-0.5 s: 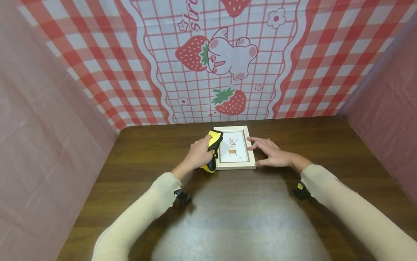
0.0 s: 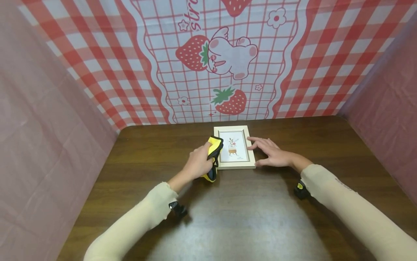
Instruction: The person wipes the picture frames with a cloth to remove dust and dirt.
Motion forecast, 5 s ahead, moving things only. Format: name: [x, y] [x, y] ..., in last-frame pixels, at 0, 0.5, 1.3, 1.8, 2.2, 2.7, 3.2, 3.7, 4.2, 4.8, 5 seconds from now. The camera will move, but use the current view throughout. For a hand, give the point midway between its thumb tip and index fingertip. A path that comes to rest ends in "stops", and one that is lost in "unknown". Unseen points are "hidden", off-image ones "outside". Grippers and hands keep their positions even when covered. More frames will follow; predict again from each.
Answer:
yellow cloth with black trim: [213, 157] [212, 158] [213, 152] [213, 144] [213, 138] [213, 137] [213, 139] [214, 144] [214, 153] [214, 164] [214, 164]
left hand: [216, 151] [215, 154] [217, 150] [218, 140] [217, 134] [217, 133] [217, 135] [217, 140] [218, 150] [218, 162] [219, 162]

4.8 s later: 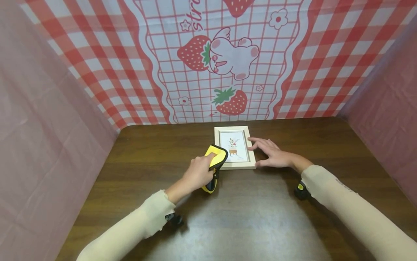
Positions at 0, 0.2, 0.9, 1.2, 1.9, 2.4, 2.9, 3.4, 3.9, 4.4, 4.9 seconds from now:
yellow cloth with black trim: [214, 165] [214, 165] [214, 162] [214, 156] [214, 146] [213, 138] [212, 136] [215, 138] [224, 146] [227, 168] [233, 184]
left hand: [219, 162] [219, 163] [218, 160] [218, 154] [218, 142] [217, 134] [216, 132] [218, 135] [224, 148] [233, 171] [239, 188]

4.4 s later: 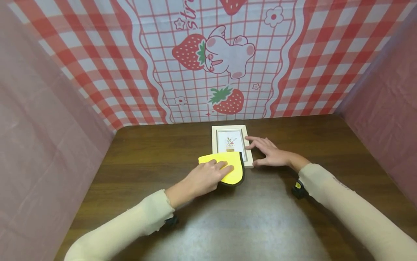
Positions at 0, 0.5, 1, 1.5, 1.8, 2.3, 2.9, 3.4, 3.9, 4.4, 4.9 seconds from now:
yellow cloth with black trim: [224, 167] [230, 184] [239, 187] stops
left hand: [230, 171] [237, 188] [245, 190] [246, 192] [248, 197] [251, 200] [235, 178] [218, 159] [215, 150] [220, 143] [220, 140]
right hand: [252, 157] [252, 157] [253, 157] [252, 157] [251, 157] [252, 149] [254, 153] [253, 164] [249, 175] [242, 188] [238, 199]

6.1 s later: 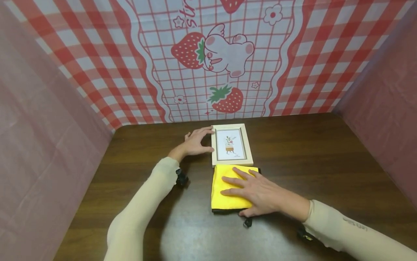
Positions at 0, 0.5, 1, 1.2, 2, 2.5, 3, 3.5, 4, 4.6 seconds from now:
yellow cloth with black trim: [237, 188] [234, 188] [233, 187] [233, 186] [236, 172] [245, 158] [247, 162] [246, 163] [243, 156] [240, 144]
right hand: [235, 202] [235, 195] [234, 189] [235, 187] [244, 174] [256, 159] [256, 163] [253, 167] [250, 161] [247, 146]

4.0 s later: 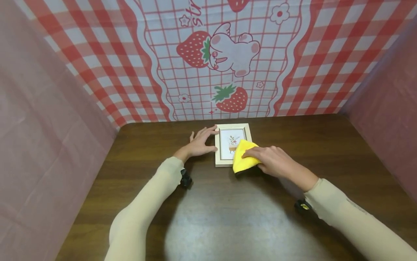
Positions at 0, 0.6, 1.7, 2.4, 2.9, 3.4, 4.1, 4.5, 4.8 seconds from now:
yellow cloth with black trim: [246, 156] [243, 144] [243, 129] [244, 131] [244, 137] [246, 146] [249, 157] stops
right hand: [254, 161] [250, 146] [248, 132] [249, 136] [250, 142] [252, 151] [256, 165] stops

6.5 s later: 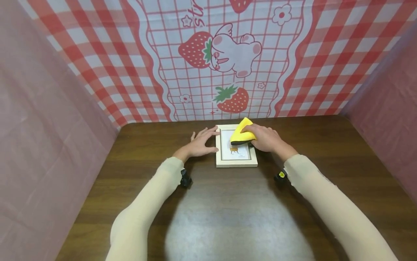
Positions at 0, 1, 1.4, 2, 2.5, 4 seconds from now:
yellow cloth with black trim: [244, 133] [245, 140] [247, 148] [248, 157] [254, 142] [254, 128]
right hand: [250, 137] [251, 145] [253, 155] [255, 164] [262, 146] [257, 124]

